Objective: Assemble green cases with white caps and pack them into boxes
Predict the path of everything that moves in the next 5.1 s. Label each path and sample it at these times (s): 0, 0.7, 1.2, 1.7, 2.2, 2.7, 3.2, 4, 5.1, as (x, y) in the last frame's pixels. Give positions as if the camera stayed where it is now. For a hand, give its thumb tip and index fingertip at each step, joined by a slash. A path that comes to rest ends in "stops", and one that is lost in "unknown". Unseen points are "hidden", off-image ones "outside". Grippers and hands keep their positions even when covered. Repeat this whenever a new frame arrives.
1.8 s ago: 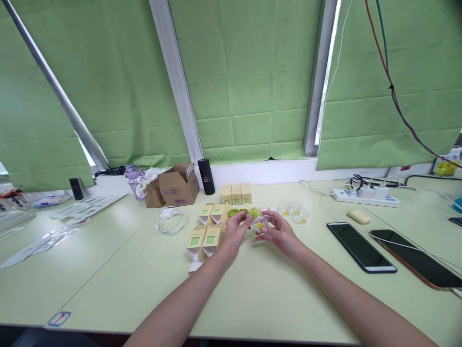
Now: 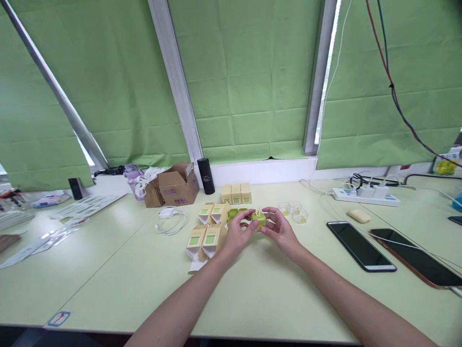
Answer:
green plastic case top: (258, 219) (259, 218) (261, 217) (262, 216) (260, 220) (257, 220) (258, 225) (260, 232) (259, 233)
clear plastic case base: (259, 227) (265, 220) (264, 221) (265, 222) (265, 221) (263, 220) (259, 231) (260, 240) (259, 241)
left hand: (259, 220)/(256, 211) (263, 229)/(257, 213) (261, 227)/(257, 213) (263, 225)/(256, 211) (264, 229)/(258, 211) (260, 230)/(258, 213) (260, 235)/(263, 219) (263, 242)/(264, 225) (226, 248)/(223, 239)
right hand: (260, 227)/(264, 212) (268, 220)/(266, 212) (270, 218)/(264, 210) (270, 220)/(269, 206) (263, 228)/(269, 206) (272, 217)/(273, 204) (276, 212)/(278, 206) (275, 213)/(277, 207) (273, 215)/(273, 208)

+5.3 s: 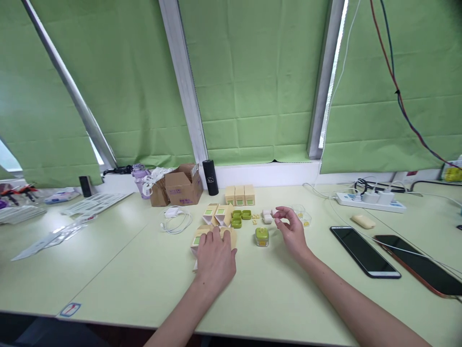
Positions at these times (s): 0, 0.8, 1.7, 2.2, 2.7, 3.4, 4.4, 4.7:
small tan box with green label: (225, 234) (250, 226) (275, 209) (267, 219) (263, 227) (256, 217) (259, 219) (260, 220)
left hand: (231, 249)/(227, 237) (240, 237)/(242, 226) (260, 229)/(265, 223) (254, 225)/(255, 210) (257, 229)/(256, 214) (258, 225)/(249, 211) (251, 212)/(247, 205) (252, 213)/(247, 208)
right hand: (276, 217)/(277, 210) (273, 220)/(272, 212) (270, 220)/(274, 213) (274, 230)/(272, 214) (274, 232)/(269, 220) (272, 229)/(275, 210) (270, 229)/(265, 212) (270, 228)/(264, 214)

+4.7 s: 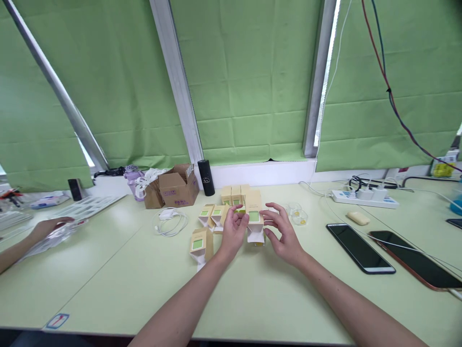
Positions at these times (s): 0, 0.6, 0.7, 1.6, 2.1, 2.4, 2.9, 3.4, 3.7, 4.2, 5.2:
left hand: (249, 213)/(244, 208) (254, 225)/(248, 208) (255, 226)/(250, 209) (255, 224)/(251, 212) (254, 224)/(251, 211) (254, 223)/(252, 212) (255, 224)/(253, 212) (257, 224)/(253, 212) (256, 225)/(254, 210) (266, 241)/(256, 206) (255, 225)/(250, 209)
right hand: (266, 228)/(260, 214) (266, 224)/(264, 210) (266, 225)/(263, 210) (266, 226)/(263, 212) (266, 226)/(263, 212) (266, 226)/(263, 212) (266, 225)/(263, 212) (266, 223)/(264, 211) (266, 221)/(264, 211) (269, 218)/(268, 208) (266, 225)/(262, 213)

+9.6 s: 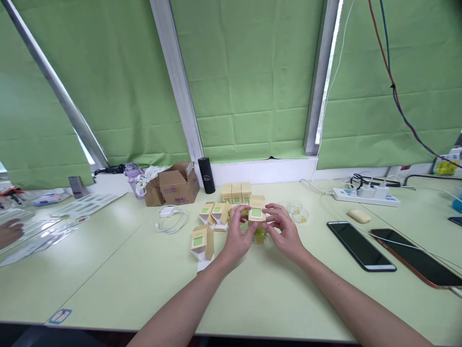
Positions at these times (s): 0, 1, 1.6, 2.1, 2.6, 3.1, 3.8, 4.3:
green plastic case top: (260, 231) (260, 231) (260, 231) (260, 231) (260, 231) (259, 231) (272, 222) (273, 222)
clear plastic case base: (260, 239) (260, 239) (260, 239) (260, 239) (260, 239) (259, 239) (272, 229) (272, 230)
small tan box with green label: (256, 213) (257, 213) (255, 212) (257, 202) (246, 205) (242, 205) (257, 227) (259, 230)
left hand: (257, 221)/(252, 209) (258, 220)/(254, 213) (258, 222)/(254, 210) (255, 221)/(250, 207) (250, 217)/(242, 205) (244, 215)/(236, 206) (253, 235)/(252, 219) (254, 232)/(250, 214)
right hand: (264, 223)/(262, 213) (264, 222)/(262, 214) (264, 223)/(261, 210) (261, 230)/(255, 215) (262, 237)/(252, 218) (262, 237)/(256, 221) (276, 230)/(273, 220) (276, 230)/(273, 220)

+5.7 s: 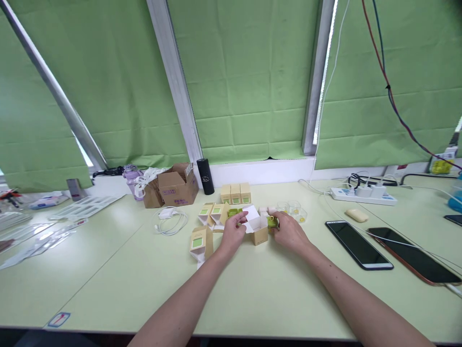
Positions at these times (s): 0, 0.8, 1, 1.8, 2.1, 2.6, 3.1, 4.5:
green plastic case top: (272, 222) (269, 208) (265, 211) (263, 218) (263, 220) (262, 225) (259, 228) (261, 231)
clear plastic case base: (271, 229) (262, 210) (260, 214) (260, 224) (261, 227) hidden hidden hidden
right hand: (276, 229)/(271, 218) (270, 215)/(269, 203) (267, 218)/(265, 206) (267, 223)/(262, 213) (266, 227)/(261, 216) (265, 232)/(263, 224) (265, 225)/(263, 228) (276, 219)/(269, 213)

